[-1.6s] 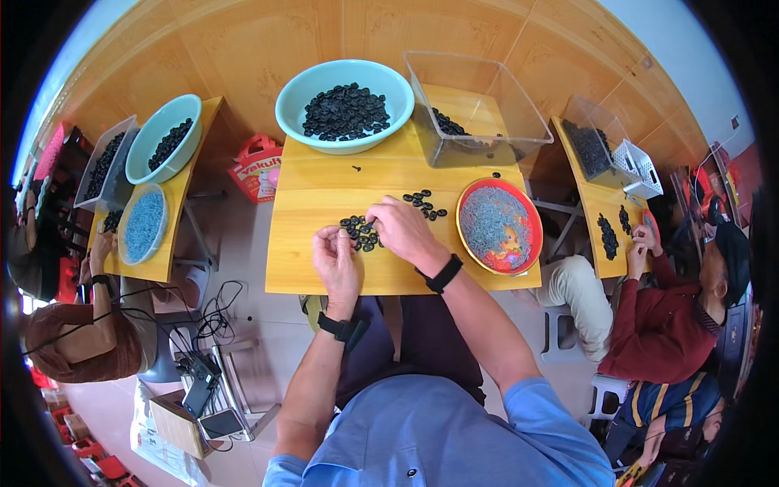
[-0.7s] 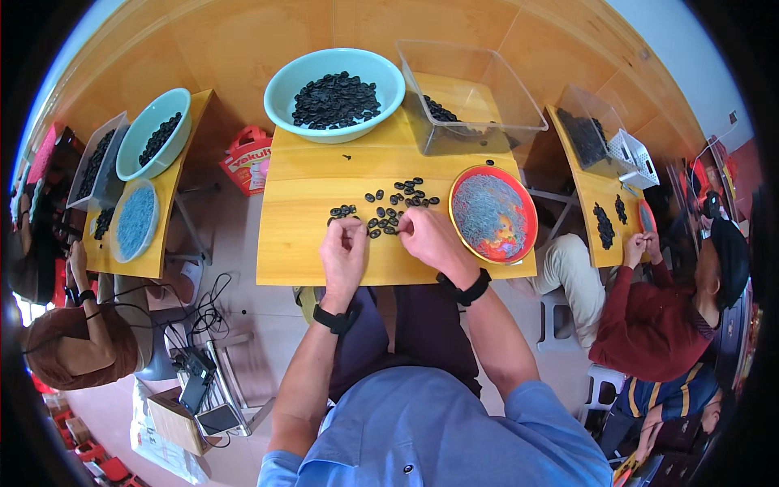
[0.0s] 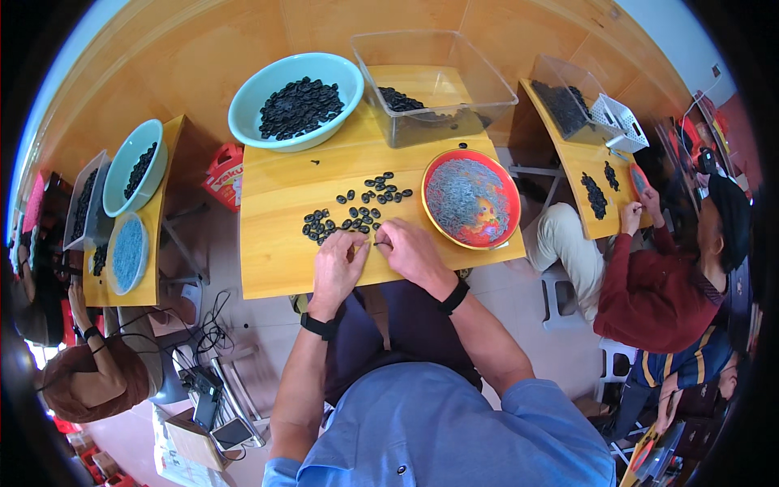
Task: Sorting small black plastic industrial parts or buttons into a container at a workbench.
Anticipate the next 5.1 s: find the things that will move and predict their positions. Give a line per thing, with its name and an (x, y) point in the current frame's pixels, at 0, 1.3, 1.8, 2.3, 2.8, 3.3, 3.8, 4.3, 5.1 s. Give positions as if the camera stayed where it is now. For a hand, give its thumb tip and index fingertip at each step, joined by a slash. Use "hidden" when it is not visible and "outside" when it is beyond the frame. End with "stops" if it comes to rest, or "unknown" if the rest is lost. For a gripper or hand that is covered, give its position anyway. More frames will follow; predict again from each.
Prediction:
small black plastic plunger: (379, 243) (355, 242) (355, 242) (353, 243) (361, 242) (361, 243) (361, 243) (362, 240) (354, 233)
tiny metal spring: hidden hidden hidden (466, 222) (369, 239) (368, 242) (366, 242) (365, 242) hidden
right hand: (383, 243)/(385, 240) (490, 217)/(487, 215) (487, 222)/(487, 222) (471, 225)/(472, 222) (378, 241)/(379, 239) (376, 243)/(377, 242) (374, 244)/(375, 241) (373, 244)/(373, 242) (387, 220)/(388, 216)

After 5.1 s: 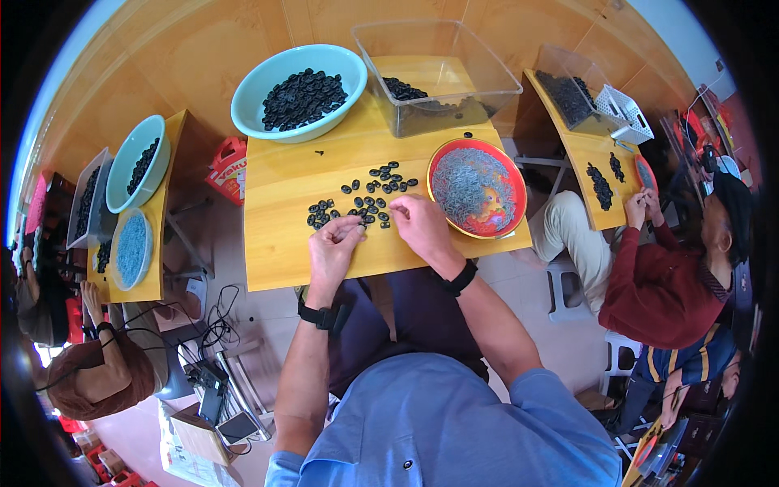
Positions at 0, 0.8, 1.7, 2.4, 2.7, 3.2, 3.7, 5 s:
small black plastic plunger: (362, 223) (362, 221) (365, 225) (365, 225) (365, 225) (366, 225) (372, 238) hidden
black oval plastic shell: (391, 208) (376, 220) (371, 224) (370, 223) (371, 224) (371, 225) (374, 240) hidden
left hand: (361, 227)/(360, 220) (362, 228)/(360, 221) (363, 229)/(361, 222) (362, 229)/(362, 223) (362, 228)/(361, 224) (364, 229)/(362, 224) (378, 248)/(374, 229) (373, 236)/(367, 220)
right hand: (395, 209)/(395, 205) (383, 219)/(379, 214) (376, 226)/(374, 221) (376, 227)/(373, 222) (376, 224)/(375, 221) (375, 225)/(374, 224) (380, 231)/(382, 227) (381, 206)/(381, 205)

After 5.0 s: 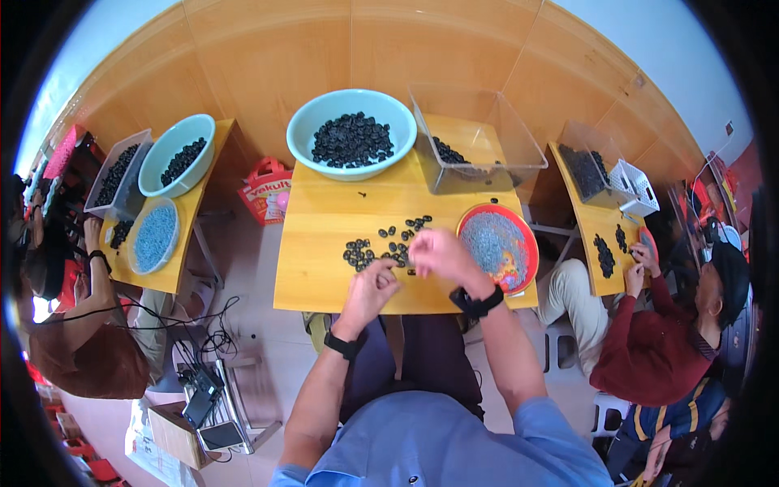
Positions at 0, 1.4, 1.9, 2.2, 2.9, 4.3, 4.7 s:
left hand: (398, 282)/(395, 267) (382, 278)/(382, 275) (384, 280)/(383, 275) stops
right hand: (411, 256)/(412, 256) (400, 275)/(396, 274) (505, 272)/(504, 271) (503, 273)/(501, 272) (403, 278)/(401, 276) stops

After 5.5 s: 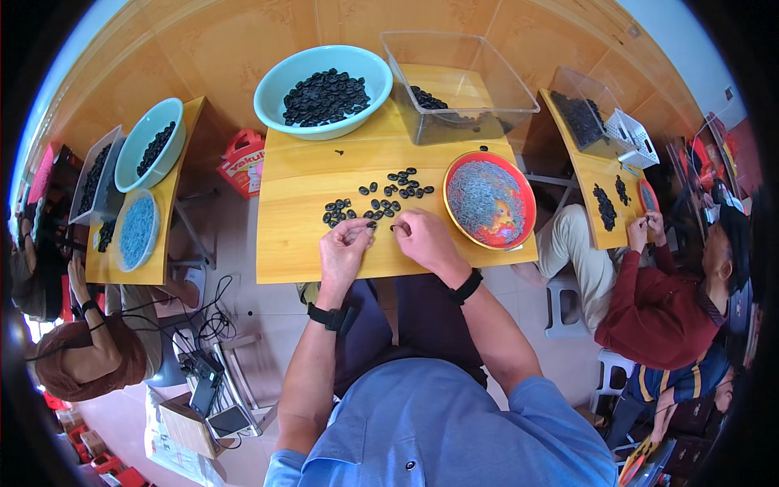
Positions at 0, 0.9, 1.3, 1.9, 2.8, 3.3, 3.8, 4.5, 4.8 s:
small black plastic plunger: (371, 225) (380, 230) (380, 229) (381, 229) (381, 230) (382, 230) (386, 241) (387, 245) hidden
black oval plastic shell: (393, 228) (388, 232) (394, 227) (392, 227) (387, 230) (387, 232) (390, 242) stops
left hand: (369, 229)/(368, 221) (380, 233)/(378, 226) (380, 233)/(377, 227) (381, 233)/(378, 227) (381, 232)/(378, 230) (383, 235)/(378, 229) (394, 250)/(389, 236) stops
right hand: (401, 226)/(401, 224) (393, 236)/(389, 231) (398, 230)/(394, 222) (398, 229)/(394, 224) (393, 230)/(392, 227) (394, 231)/(392, 229) (395, 235)/(397, 232) (394, 241)/(396, 240) (399, 240)/(401, 239)

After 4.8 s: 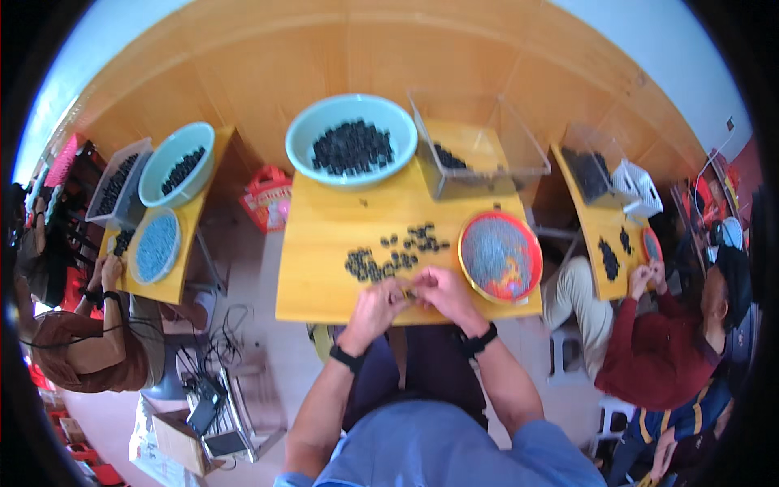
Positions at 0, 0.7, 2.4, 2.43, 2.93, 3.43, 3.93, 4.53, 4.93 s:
tiny metal spring: hidden hidden hidden hidden hidden hidden (507, 273) (402, 276) (396, 275)
left hand: (406, 300)/(405, 286) (360, 264)/(360, 262) (382, 280)/(383, 274) (382, 280)/(383, 274) (382, 280)/(382, 274) (382, 280)/(382, 274) (381, 280)/(381, 275) (386, 280)/(385, 273) (388, 282)/(387, 276)
right hand: (414, 288)/(415, 287) (377, 242)/(374, 241) (504, 271)/(502, 265) (504, 271)/(502, 266) (511, 272)/(511, 270) (523, 271)/(521, 269) (515, 277)/(513, 275) (407, 279)/(404, 277) (401, 278)/(400, 276)

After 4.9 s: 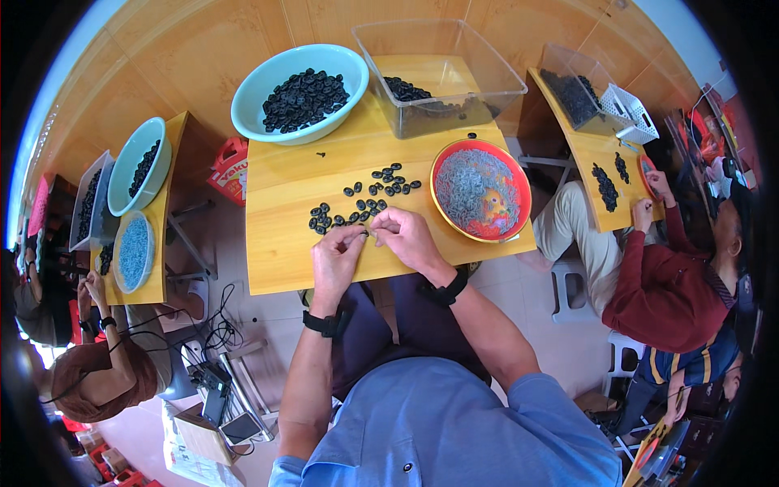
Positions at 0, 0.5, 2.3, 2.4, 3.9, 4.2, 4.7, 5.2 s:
black oval plastic shell: hidden hidden (387, 210) (389, 211) (379, 226) (377, 228) (371, 231) (371, 231)
right hand: (375, 230)/(373, 228) (374, 232)/(372, 229) (396, 214)/(387, 203) (396, 216)/(388, 206) (385, 228)/(378, 219) (383, 230)/(376, 221) (378, 232)/(372, 226) (377, 232)/(373, 228)

